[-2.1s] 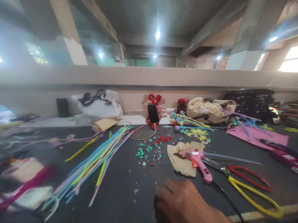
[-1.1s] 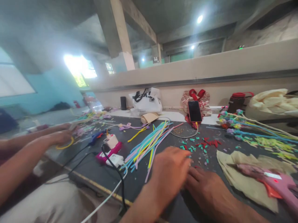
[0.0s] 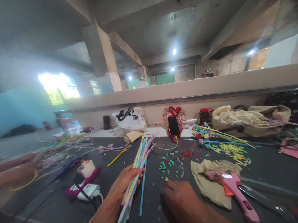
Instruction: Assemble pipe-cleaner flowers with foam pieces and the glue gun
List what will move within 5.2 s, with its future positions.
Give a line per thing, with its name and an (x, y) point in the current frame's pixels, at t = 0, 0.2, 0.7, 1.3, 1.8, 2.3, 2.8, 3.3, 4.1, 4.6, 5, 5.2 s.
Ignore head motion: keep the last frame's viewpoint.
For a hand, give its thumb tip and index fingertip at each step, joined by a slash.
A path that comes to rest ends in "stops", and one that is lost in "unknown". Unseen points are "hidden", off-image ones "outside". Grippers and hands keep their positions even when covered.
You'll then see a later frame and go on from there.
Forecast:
bundle of pastel pipe cleaners: (136, 170) (133, 174) (137, 174) (137, 174) (134, 174) (130, 176) (130, 176) (133, 175) (133, 175) (129, 174) (126, 175) (124, 174)
red pipe cleaner: hidden hidden hidden hidden hidden (133, 146) (129, 147) (139, 158) (144, 155) (156, 154) stops
left hand: (142, 171)/(143, 169) (140, 171)/(142, 169) (143, 174)/(143, 173) (146, 174)/(145, 171) (141, 172)/(140, 169) (134, 170)/(137, 169) (135, 170)/(138, 169) (136, 171)/(140, 167) (137, 171)/(140, 168) (134, 175)/(134, 169) (131, 176)/(128, 167) (128, 176)/(126, 167)
right hand: (169, 197)/(167, 200) (167, 196)/(165, 197) (168, 163)/(167, 164) (179, 161)/(177, 160) (149, 179)/(149, 175) (158, 168)/(157, 169) (146, 162)/(142, 164) (145, 166)/(143, 165) (141, 155)/(142, 158) (161, 163)/(161, 164) (163, 168)/(159, 162) (161, 167)/(157, 165)

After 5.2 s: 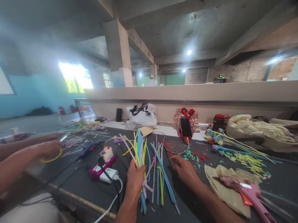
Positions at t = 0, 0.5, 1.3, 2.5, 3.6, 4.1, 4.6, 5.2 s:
bundle of pastel pipe cleaners: (141, 164) (143, 165) (145, 167) (150, 168) (149, 163) (152, 166) stops
red pipe cleaner: (169, 151) (169, 151) (169, 151) (164, 143) (183, 146) (168, 149) (168, 149) (165, 148)
left hand: (144, 166)/(142, 158) (143, 168)/(141, 158) (142, 162)/(138, 153) (148, 169)/(145, 164) (161, 170)/(163, 166) (152, 163)/(152, 158) (152, 162)/(151, 156) (150, 159)/(149, 154)
right hand: (175, 164)/(170, 161) (155, 165)/(153, 167) (169, 161)/(166, 164) (171, 151)/(170, 154) (192, 160)/(186, 154) (186, 166)/(180, 162) (166, 160)/(166, 161) (171, 154)/(169, 152)

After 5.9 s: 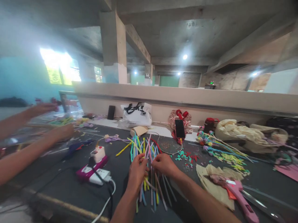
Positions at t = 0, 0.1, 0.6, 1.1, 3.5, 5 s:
bundle of pastel pipe cleaners: (146, 166) (147, 166) (149, 167) (148, 168) (147, 166) (157, 162)
right hand: (156, 163)/(154, 168) (153, 167)/(152, 171) (168, 162)/(167, 164) (164, 170)/(163, 167) (150, 168)/(151, 170) (157, 161)/(155, 163)

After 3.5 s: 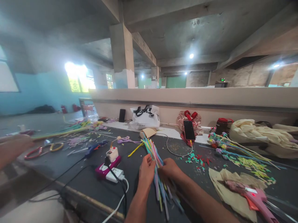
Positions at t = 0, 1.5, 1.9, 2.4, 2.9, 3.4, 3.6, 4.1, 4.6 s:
bundle of pastel pipe cleaners: (156, 167) (167, 164) (161, 165) (163, 165) (160, 162) stops
blue pipe cleaner: hidden hidden (174, 154) (176, 153) (175, 165) (173, 177) (176, 166) (204, 165) (194, 167)
pair of blue pipe cleaners: hidden hidden hidden hidden (164, 152) (164, 166) (166, 169) (168, 172) (192, 165)
right hand: (160, 169)/(161, 172) (166, 163)/(164, 165) (172, 159)/(173, 163) (177, 155)/(173, 159) (172, 158)/(171, 166) (172, 165)/(172, 167) (175, 160)/(174, 164) (199, 163)/(202, 165) (197, 169)/(196, 169)

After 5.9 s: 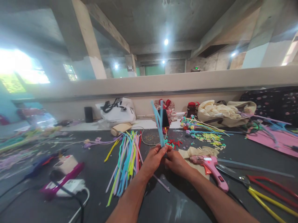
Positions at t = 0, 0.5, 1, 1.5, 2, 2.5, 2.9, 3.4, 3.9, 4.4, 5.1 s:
blue pipe cleaner: (161, 131) (157, 152) (147, 176) (158, 181) (156, 182) (154, 183) (153, 183) (134, 187) (146, 182) (150, 177) (138, 180)
pair of blue pipe cleaners: (159, 130) (156, 153) (147, 176) (156, 181) (152, 182) (151, 183) (150, 184) (131, 187) (144, 181) (145, 179) (138, 173)
left hand: (168, 148)/(171, 149) (150, 139)/(152, 139) (155, 143)/(157, 145) (172, 155)/(175, 161) (170, 151)/(171, 155) (170, 150)/(170, 155) (169, 150)/(168, 155) (154, 158)/(150, 167) (163, 146)/(160, 152) (158, 153)/(158, 156) (151, 144)/(150, 146)
right hand: (165, 161)/(166, 167) (163, 167)/(167, 181) (174, 183)/(183, 193) (170, 146)/(171, 150) (173, 149)/(174, 151) (174, 150)/(173, 151) (172, 151)/(172, 150) (171, 156)/(170, 155) (175, 146)/(172, 144) (175, 151)/(173, 154) (175, 153)/(175, 156)

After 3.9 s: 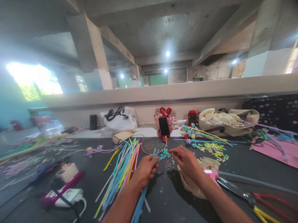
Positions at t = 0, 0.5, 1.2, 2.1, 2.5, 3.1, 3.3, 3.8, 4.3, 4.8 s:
blue pipe cleaner: (143, 195) (148, 189) (135, 193) (162, 163) (147, 192) (148, 191) (151, 187) (151, 169) (159, 162) hidden
pair of blue pipe cleaners: (141, 194) (143, 191) (136, 184) (147, 160) stops
left hand: (161, 156)/(158, 162) (157, 164)/(157, 167) (150, 153)/(149, 156) (168, 162)/(168, 166) (165, 162)/(163, 163) (163, 161)/(164, 166) (165, 162)/(164, 170) (155, 155)/(156, 161) (159, 156)/(159, 163) unknown
right hand: (174, 156)/(170, 154) (173, 162)/(172, 165) (174, 163)/(174, 167) (173, 162)/(171, 164) (167, 162)/(168, 164) (165, 164)/(161, 165) (166, 167)/(163, 169) (160, 145)/(160, 145) (158, 126)/(168, 123) (159, 127)/(168, 124)

